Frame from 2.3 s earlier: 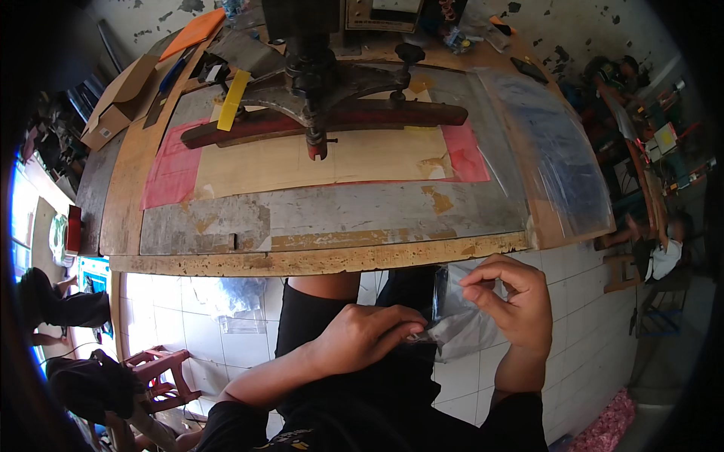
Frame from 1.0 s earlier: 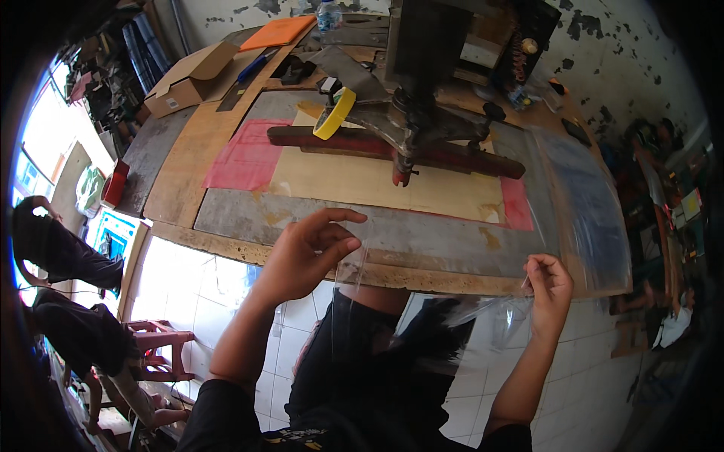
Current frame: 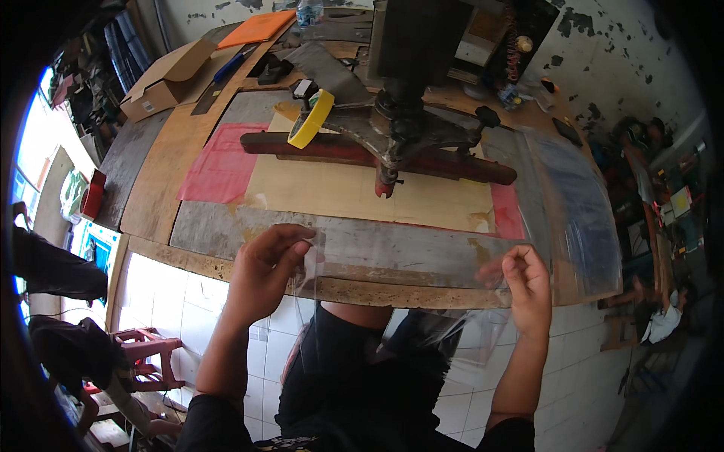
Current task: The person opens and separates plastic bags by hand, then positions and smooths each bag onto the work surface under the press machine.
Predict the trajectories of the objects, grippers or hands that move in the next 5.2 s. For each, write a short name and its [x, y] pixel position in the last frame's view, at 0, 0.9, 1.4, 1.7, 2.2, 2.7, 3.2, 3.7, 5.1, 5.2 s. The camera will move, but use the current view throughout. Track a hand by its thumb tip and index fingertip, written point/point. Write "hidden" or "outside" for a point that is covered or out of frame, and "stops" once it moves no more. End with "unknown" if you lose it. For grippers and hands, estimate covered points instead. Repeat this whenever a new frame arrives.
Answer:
clear plastic bag: [405, 299] [404, 304] [411, 302] [415, 301] [388, 269] [385, 255] [389, 255] [388, 254] [383, 255] [382, 253]
left hand: [304, 247]/[309, 236] [283, 230]/[288, 220] [291, 235]/[297, 220] [308, 233]/[314, 219] [305, 196]/[303, 185] [307, 196]/[312, 186] [307, 222]/[311, 186] [311, 224]/[312, 181] [319, 219]/[310, 179] [321, 221]/[310, 179]
right hand: [502, 258]/[504, 258] [519, 262]/[517, 261] [527, 248]/[525, 248] [524, 243]/[521, 243] [472, 209]/[477, 210] [460, 200]/[462, 196] [474, 219]/[461, 199] [473, 210]/[461, 190] [475, 205]/[465, 187] [475, 205]/[465, 187]

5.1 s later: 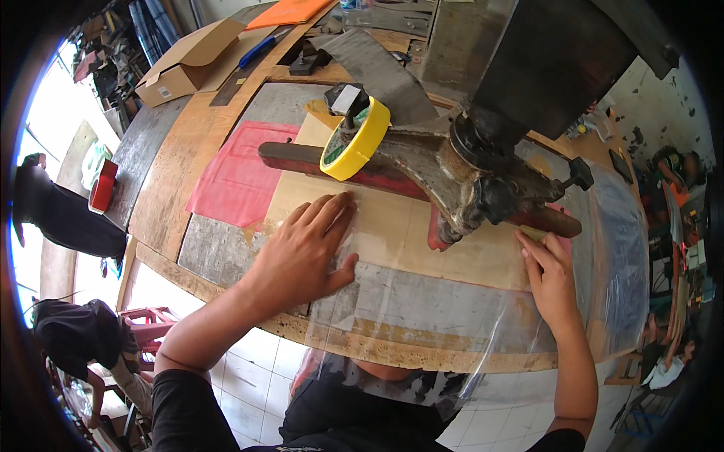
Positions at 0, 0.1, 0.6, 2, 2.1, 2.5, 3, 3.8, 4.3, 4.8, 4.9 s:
left hand: [352, 257]/[346, 206] [355, 260]/[346, 207] [344, 248]/[357, 206] [335, 245]/[346, 206] [336, 243]/[346, 205] [338, 245]/[342, 208] [339, 244]/[345, 214] [334, 235]/[344, 217] stops

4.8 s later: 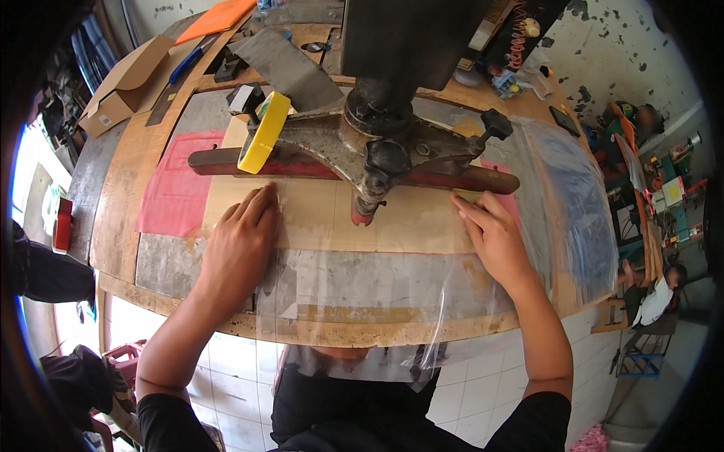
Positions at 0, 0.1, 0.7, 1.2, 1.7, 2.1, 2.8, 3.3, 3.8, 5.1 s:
left hand: [268, 224]/[272, 207] [268, 225]/[271, 209] [237, 280]/[235, 249] [234, 310]/[213, 285] [236, 313]/[213, 291] [236, 315]/[211, 295] [234, 320]/[209, 299] stops
right hand: [465, 219]/[456, 197] [464, 219]/[455, 197] [523, 292]/[523, 271] [527, 322]/[536, 290] [526, 326]/[539, 292] [526, 328]/[540, 293] stops

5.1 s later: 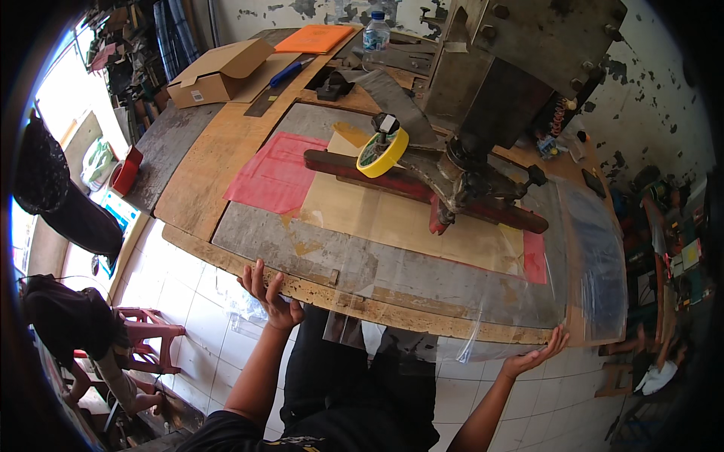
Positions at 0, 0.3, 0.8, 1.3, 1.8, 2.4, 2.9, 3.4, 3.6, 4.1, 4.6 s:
clear plastic bag: [424, 288] [424, 288] [424, 288] [424, 288] [424, 288] [435, 291] [438, 310] [447, 310] [444, 311] [384, 334] [321, 353]
left hand: [293, 299]/[277, 274] [292, 298]/[277, 274] [294, 297]/[278, 273] [297, 291]/[282, 267] [298, 291]/[283, 267] [284, 301]/[278, 269] [435, 357]/[439, 335] [478, 369]/[480, 353] [475, 369]/[480, 358] [391, 425]/[396, 407] [184, 301]/[203, 282]

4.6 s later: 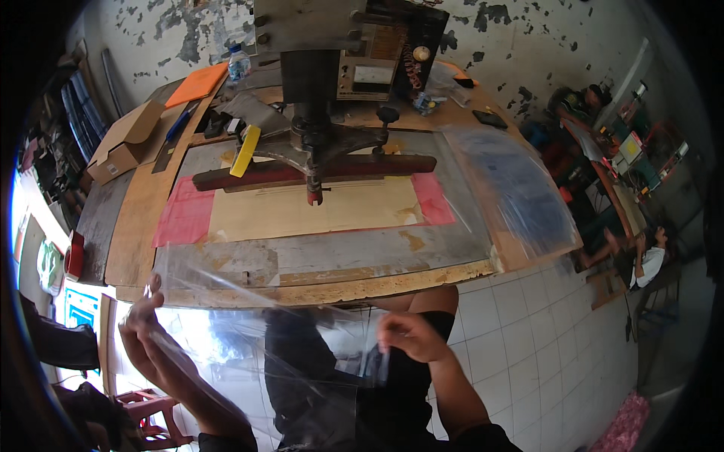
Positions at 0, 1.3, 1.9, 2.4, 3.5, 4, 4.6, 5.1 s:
clear plastic bag: [271, 356] [367, 336] [382, 349] [377, 358] [380, 335] [378, 330] [380, 329] [369, 320]
left hand: [134, 327]/[148, 313] [319, 326]/[302, 313] [365, 338]/[369, 326] [360, 364]/[351, 351] [365, 324]/[356, 311] [350, 331]/[343, 324] [353, 316]/[335, 314] [298, 304]/[287, 302]
right hand: [384, 338]/[383, 341] [446, 352]/[449, 343] [373, 357]/[382, 318] [397, 364]/[367, 332] [365, 334]/[372, 309] [383, 307]/[387, 298] [408, 279]/[407, 282] [446, 250]/[443, 250]

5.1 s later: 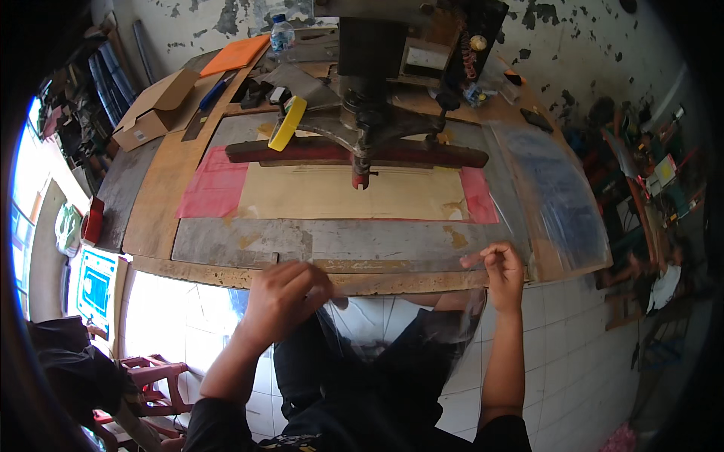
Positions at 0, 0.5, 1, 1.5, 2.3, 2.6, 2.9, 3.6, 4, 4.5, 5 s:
clear plastic bag: [402, 316] [380, 313] [377, 366] [406, 323] [384, 319] [394, 323] [403, 327] [396, 326] [398, 323] [383, 325] [372, 323]
left hand: [331, 293]/[320, 290] [273, 359]/[299, 335] [400, 342]/[403, 326] [388, 356]/[388, 339] [360, 331]/[347, 328] [363, 340]/[350, 334] [355, 334]/[344, 325] [368, 330]/[352, 310] [377, 355]/[385, 334] [346, 305]/[399, 310] [386, 365]/[390, 290]
right hand: [491, 254]/[486, 252] [469, 297]/[471, 290] [394, 391]/[396, 381] [395, 355]/[405, 338] [411, 343]/[418, 330] [433, 339]/[444, 334] [449, 338]/[455, 336] [443, 338]/[444, 335] [439, 341]/[443, 338] [428, 358]/[436, 349] [426, 354]/[436, 339]

